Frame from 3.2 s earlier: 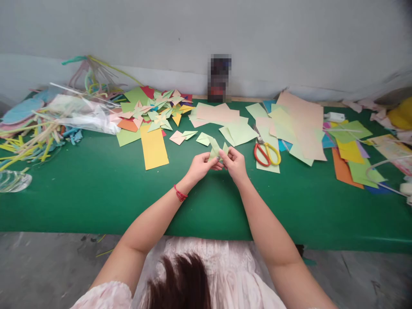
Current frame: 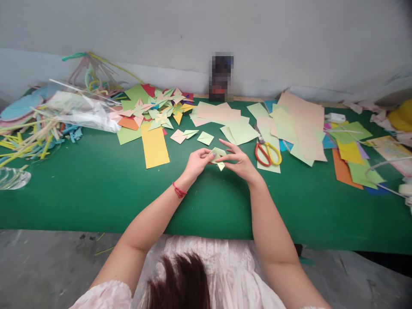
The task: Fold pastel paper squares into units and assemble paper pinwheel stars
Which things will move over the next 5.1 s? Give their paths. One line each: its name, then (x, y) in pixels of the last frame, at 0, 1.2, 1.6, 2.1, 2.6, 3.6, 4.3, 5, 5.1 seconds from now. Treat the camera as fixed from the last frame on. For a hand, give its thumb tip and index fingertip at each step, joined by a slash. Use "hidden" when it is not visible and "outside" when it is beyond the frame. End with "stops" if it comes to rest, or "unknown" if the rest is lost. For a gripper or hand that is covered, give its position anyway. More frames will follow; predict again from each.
green folded paper unit: (220, 157) (218, 152) (219, 151) (219, 151) (218, 153) (222, 150) (224, 150) stops
right hand: (223, 163)/(217, 160) (222, 152)/(224, 152) (222, 152)/(225, 153) (222, 152)/(225, 153) (221, 152)/(223, 155) (220, 153)/(220, 152) (224, 150)/(225, 153) stops

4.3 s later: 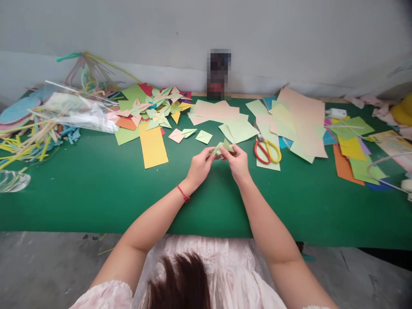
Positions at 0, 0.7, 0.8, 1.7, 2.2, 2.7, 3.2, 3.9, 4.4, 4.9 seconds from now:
left hand: (217, 155)/(219, 150) (218, 157)/(220, 153) (217, 156)/(219, 154) (216, 156)/(215, 155) (218, 155)/(217, 152) (217, 152)/(218, 158) (215, 151)/(217, 159) (220, 158)/(217, 151) (216, 154)/(215, 154) (215, 151)/(216, 148)

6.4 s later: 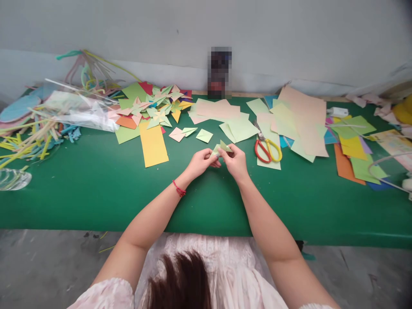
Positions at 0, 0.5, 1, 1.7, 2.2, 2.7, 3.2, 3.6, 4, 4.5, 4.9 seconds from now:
left hand: (220, 155)/(218, 159) (220, 154)/(218, 160) (221, 155)/(218, 161) (221, 157)/(222, 161) (221, 158)/(221, 161) (222, 159)/(220, 163) (221, 156)/(218, 164) (222, 159)/(221, 163) (219, 154)/(216, 160) (214, 147)/(212, 155) (217, 153)/(214, 158)
right hand: (219, 149)/(224, 155) (220, 149)/(221, 153) (219, 150)/(222, 154) (219, 150)/(222, 155) (217, 151)/(222, 156) (219, 149)/(223, 157) (218, 149)/(223, 158) (217, 151)/(222, 157) (221, 148)/(224, 155) (227, 144)/(229, 151) (226, 145)/(228, 151)

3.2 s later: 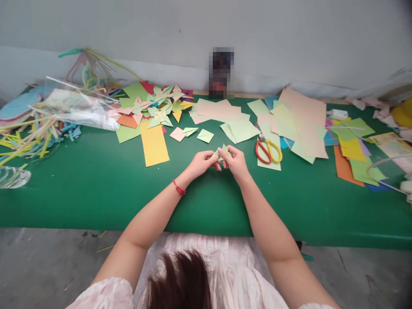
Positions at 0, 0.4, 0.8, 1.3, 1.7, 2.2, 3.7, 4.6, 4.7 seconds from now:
pink and green partial pinwheel star: (183, 134) (183, 134) (183, 134) (183, 134) (183, 134) (183, 134) (183, 134) (194, 141) (194, 141)
left hand: (223, 156)/(219, 164) (223, 159)/(222, 163) (220, 154)/(217, 160) (215, 148)/(213, 155) (218, 153)/(215, 158) (219, 154)/(216, 160) (212, 146)/(213, 157) (190, 140)/(190, 131) (191, 143)/(188, 131)
right hand: (219, 149)/(224, 158) (218, 151)/(223, 158) (222, 148)/(225, 155) (229, 144)/(230, 151) (228, 145)/(229, 151) (221, 148)/(224, 156) (225, 146)/(222, 149) (227, 148)/(225, 146) (225, 150)/(225, 141)

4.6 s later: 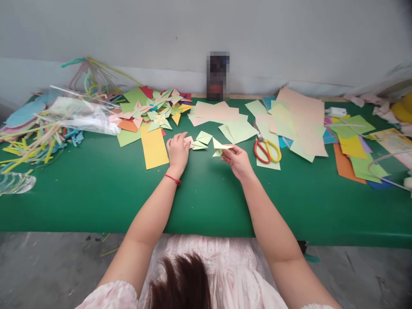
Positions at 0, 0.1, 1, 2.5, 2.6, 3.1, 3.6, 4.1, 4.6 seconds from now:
green folded paper unit: (220, 148) (221, 148) (224, 144) (229, 139) (229, 139) (224, 144) (227, 148) (226, 147) (222, 151)
pink and green partial pinwheel star: (192, 143) (193, 143) (194, 137) (214, 145) (214, 145) (210, 146) (213, 148) (210, 146) (208, 145)
left hand: (189, 142)/(189, 134) (190, 145)/(187, 134) (193, 141)/(193, 141) (215, 153)/(210, 149) (214, 152)/(211, 148) (212, 151)/(209, 146) (214, 153)/(211, 149) (209, 146)/(208, 146) (207, 145)/(206, 145)
right hand: (225, 149)/(223, 147) (223, 151)/(224, 142) (227, 146)/(228, 148) (229, 144)/(232, 143) (229, 144)/(232, 142) (220, 149)/(226, 147) (225, 147)/(224, 145) (222, 149)/(222, 147) (218, 151)/(218, 151)

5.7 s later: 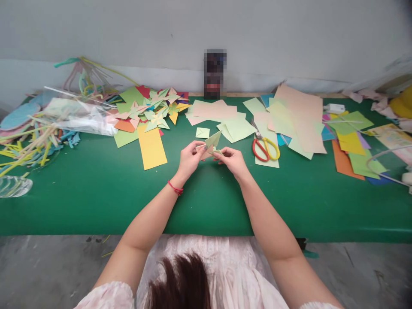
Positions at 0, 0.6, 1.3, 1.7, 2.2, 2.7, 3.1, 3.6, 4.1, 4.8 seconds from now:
green folded paper unit: (218, 155) (225, 143) (215, 157) (212, 155) (215, 151) (216, 151) (217, 158) (216, 158) (217, 155) (216, 152)
pink and green partial pinwheel star: (210, 148) (210, 143) (202, 152) (200, 152) (202, 152) (202, 152) (205, 154) (206, 156) (206, 153) (205, 152)
left hand: (207, 147)/(207, 146) (191, 136)/(202, 139) (205, 148)/(201, 149) (201, 145)/(199, 146) (206, 149)/(201, 150) (206, 150)/(203, 151) (207, 154)/(205, 155) (210, 156)/(206, 156) (208, 153)/(205, 154) (208, 151)/(203, 152)
right hand: (215, 153)/(217, 157) (222, 149)/(219, 144) (221, 153)/(215, 148) (217, 158)/(214, 147) (221, 154)/(218, 147) (221, 152)/(218, 146) (222, 154)/(216, 147) (216, 156)/(219, 157) (214, 154)/(218, 152) (216, 152)/(214, 150)

